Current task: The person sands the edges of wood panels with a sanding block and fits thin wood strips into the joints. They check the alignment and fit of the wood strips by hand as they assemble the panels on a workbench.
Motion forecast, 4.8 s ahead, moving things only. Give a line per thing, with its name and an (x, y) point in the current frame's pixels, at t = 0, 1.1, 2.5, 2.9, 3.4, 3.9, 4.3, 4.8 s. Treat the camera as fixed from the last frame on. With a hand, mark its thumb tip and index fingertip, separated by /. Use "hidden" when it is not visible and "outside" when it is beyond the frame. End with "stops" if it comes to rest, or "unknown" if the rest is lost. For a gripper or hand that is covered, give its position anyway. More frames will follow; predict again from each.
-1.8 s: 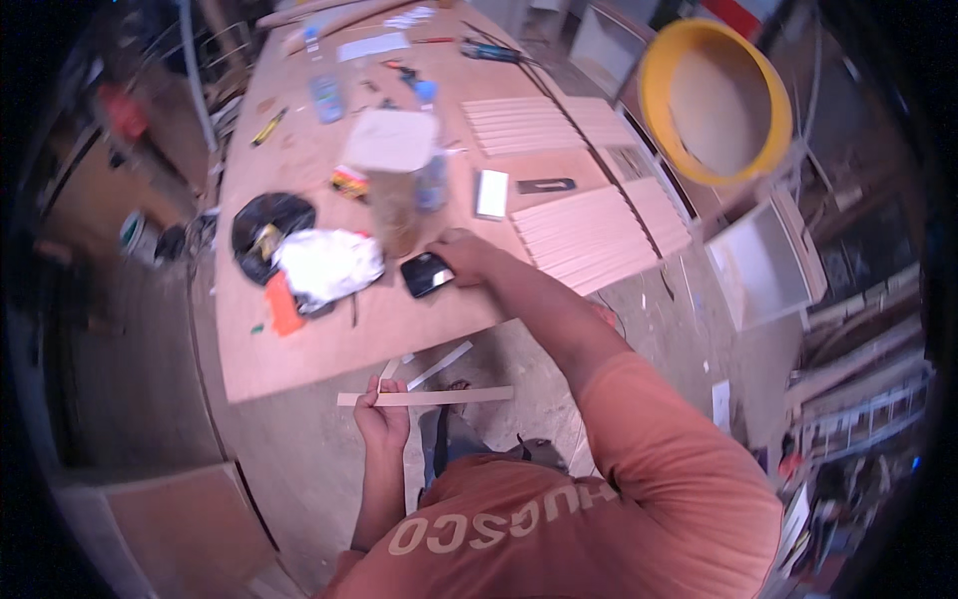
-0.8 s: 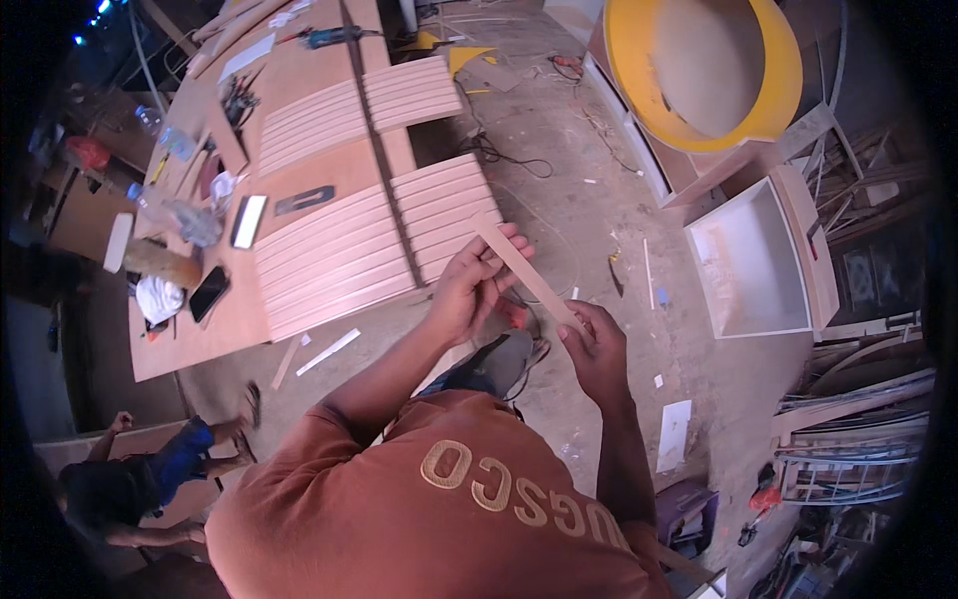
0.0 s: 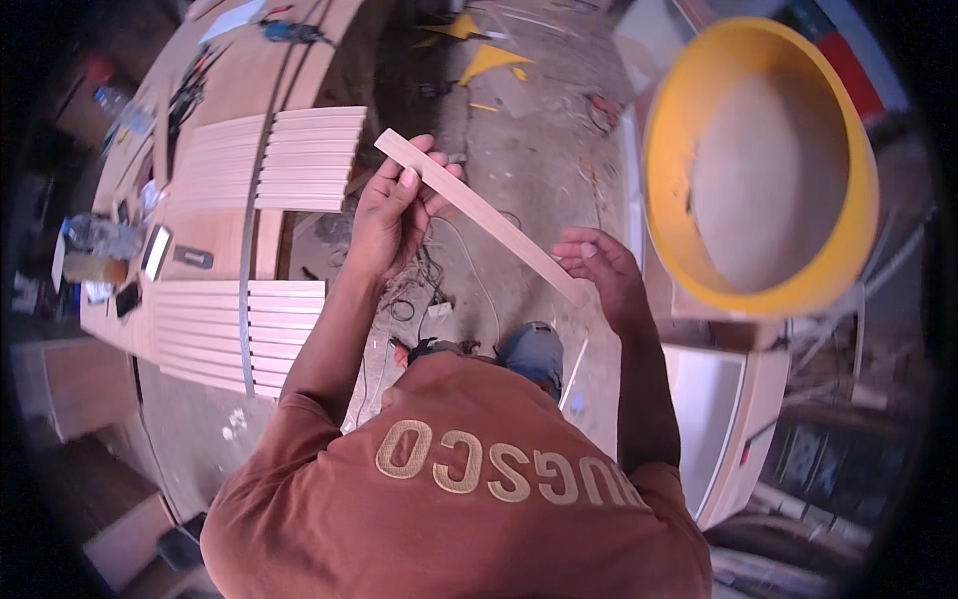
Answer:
thin wood strip: (479, 213) (366, 45) (356, 162) stops
left hand: (410, 171)/(425, 142) (341, 55)/(333, 54) (342, 205)/(343, 225) (338, 207)/(335, 225) unknown
right hand: (586, 244)/(566, 235) (411, 49)/(388, 44) (366, 107)/(369, 118) (366, 110)/(368, 123) (366, 112)/(367, 123) stops

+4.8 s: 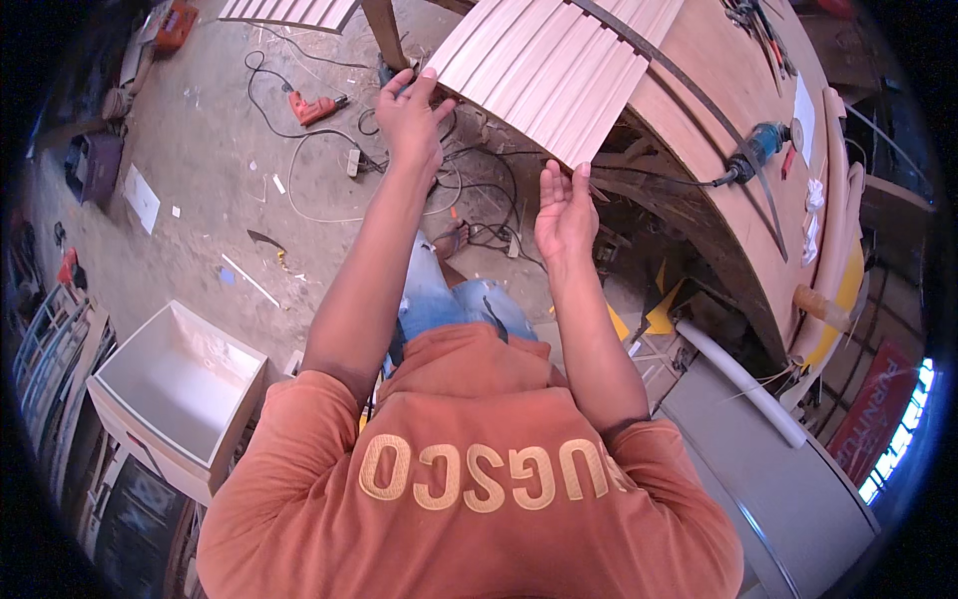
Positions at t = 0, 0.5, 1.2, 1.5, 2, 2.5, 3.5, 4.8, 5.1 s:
left hand: (430, 69)/(413, 73) (501, 108)/(489, 112) (516, 140)/(461, 110) (473, 112)/(444, 46) (504, 117)/(459, 103) (530, 122)/(516, 124) (565, 179)/(576, 167) (567, 171)/(576, 142) (432, 85)/(429, 91)
right hand: (585, 167)/(570, 166) (582, 162)/(571, 167) (621, 173)/(643, 176) (574, 172)/(591, 152) (573, 168)/(591, 154) (564, 162)/(589, 152) (581, 190)/(588, 189) (696, 126)/(699, 115) (631, 63)/(631, 68)

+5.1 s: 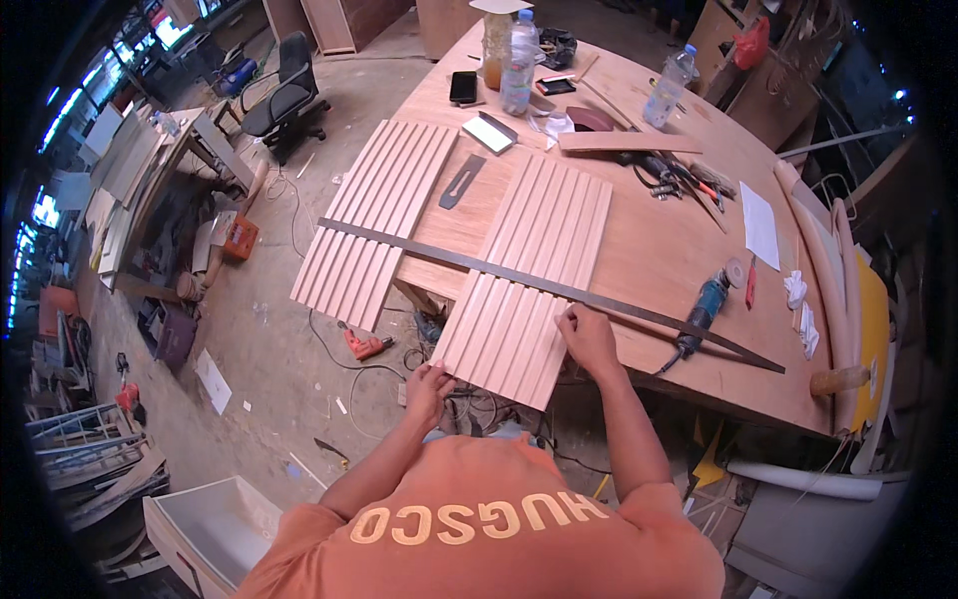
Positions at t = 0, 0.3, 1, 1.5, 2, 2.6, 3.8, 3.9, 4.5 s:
black smartphone: (464, 87) (464, 87) (464, 87) (460, 82) (473, 87) (635, 127) (645, 135) stops
flat sanding block: hidden hidden hidden hidden hidden (466, 91) (465, 89) (464, 87) (558, 147)
left hand: (439, 362)/(440, 363) (456, 370)/(456, 371) (444, 393)/(436, 393) (445, 394)/(433, 396) (439, 391)/(422, 390) (440, 390)/(434, 387) (452, 392)/(440, 393) (452, 391)/(440, 392) (447, 374)/(445, 367)
right hand: (561, 317)/(566, 318) (530, 298)/(541, 300) (464, 114)/(479, 100) (450, 100)/(474, 87) (486, 115)/(502, 79) (634, 145)/(657, 142) (469, 97)/(484, 91) (472, 92)/(487, 87) (586, 196)/(569, 162)

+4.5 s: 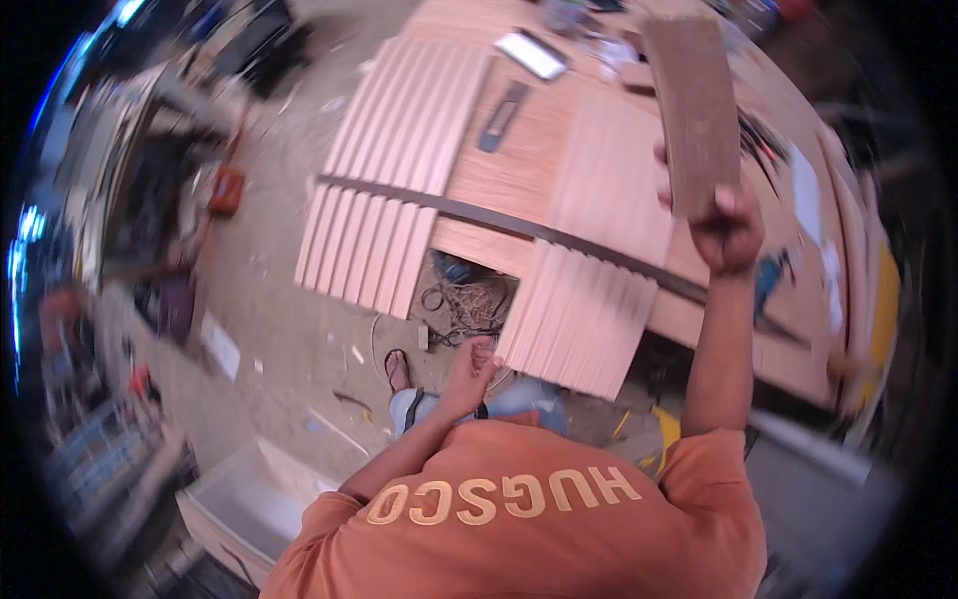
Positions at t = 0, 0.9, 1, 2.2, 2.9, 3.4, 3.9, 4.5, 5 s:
flat sanding block: (693, 117) (554, 399) (566, 397) (508, 396) (544, 387) (544, 388) (504, 385) (488, 382) (577, 387)
left hand: (498, 358)/(493, 345) (630, 370)/(627, 349) (633, 374)/(621, 343) (647, 366)/(632, 333) (644, 368)/(629, 331) (646, 366)/(629, 332) (647, 364)/(631, 335) (647, 358)/(631, 332) (646, 367)/(631, 333)
right hand: (724, 196)/(687, 130) (561, 398)/(571, 385) (582, 395)/(592, 384) (525, 391)/(546, 377) (563, 386)/(573, 370) (567, 390)/(571, 369) (521, 383)/(544, 377) (497, 377)/(515, 364) (592, 388)/(597, 371)

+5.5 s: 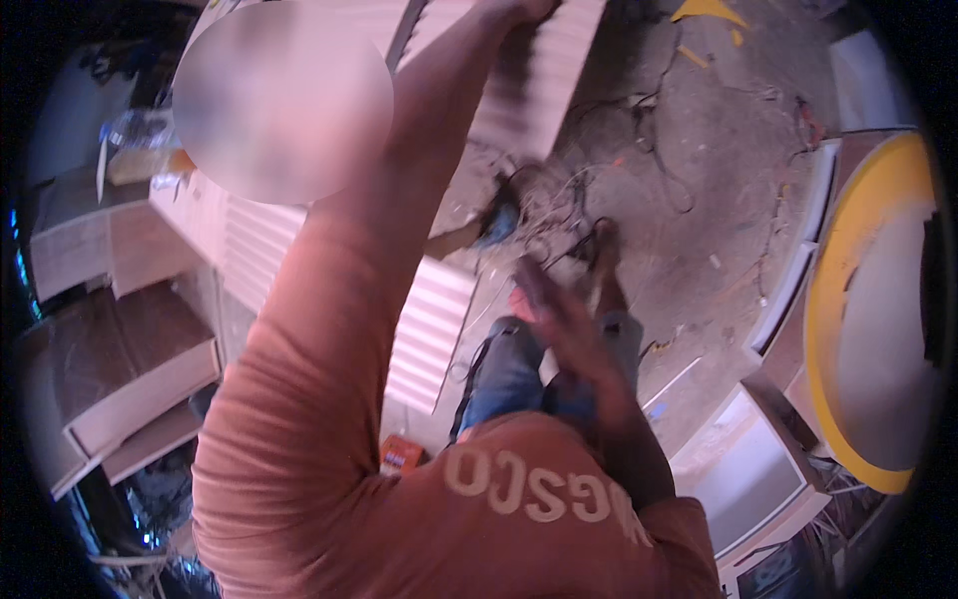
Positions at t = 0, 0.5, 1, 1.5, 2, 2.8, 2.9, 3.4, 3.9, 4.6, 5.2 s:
flat sanding block: (536, 299) (559, 341) (484, 385) (489, 324) (480, 341) (484, 287) (491, 294) (470, 427) (500, 299) (486, 347) (478, 460)
left hand: outside (379, 376)/(360, 365) (420, 306)/(414, 282) (462, 223)/(439, 225) (455, 219)/(432, 223) (452, 217)/(430, 220) (453, 215)/(431, 218) (460, 218)/(441, 221) (460, 224)/(447, 223) (457, 219)/(439, 227) (462, 222)/(450, 228)
right hand: (559, 302)/(553, 272) (568, 336)/(550, 312) (481, 386)/(488, 344) (482, 327)/(479, 299) (470, 352)/(478, 313) (480, 298)/(486, 260) (481, 315)/(481, 285) (467, 412)/(465, 383) (495, 296)/(481, 273) (479, 345)/(478, 321) (478, 469)/(491, 438)

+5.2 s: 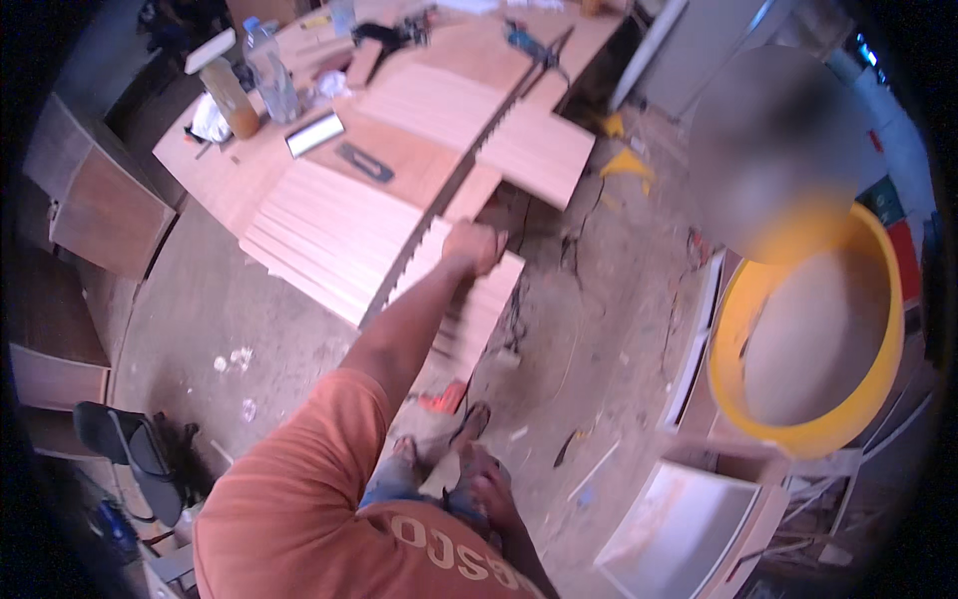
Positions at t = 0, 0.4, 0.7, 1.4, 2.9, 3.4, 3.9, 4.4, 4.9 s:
flat sanding block: (476, 472) (634, 411) (671, 315) (548, 93) (494, 39) (494, 39) (494, 39) (494, 39) hidden
long dark metal strip: (473, 154) (473, 154) (473, 154) (473, 154) outside outside (517, 6) stops
grooved wood panel: (482, 127) (482, 127) (482, 127) (482, 127) (482, 127) (482, 127) (465, 154) (435, 72) (523, 29)
left hand: (505, 236)/(483, 250) (514, 252)/(502, 236) (509, 293)/(508, 258) (518, 267)/(510, 267) outside (476, 63)/(454, 65) (479, 182)/(487, 209) (499, 150)/(497, 179) outside
right hand: (479, 479)/(484, 453) (639, 395)/(619, 396) (676, 302)/(659, 305) (543, 84)/(544, 77) (658, 35)/(649, 18) (555, 28)/(551, 21) (510, 93)/(502, 91) (533, 47)/(511, 57) (619, 94)/(595, 79)

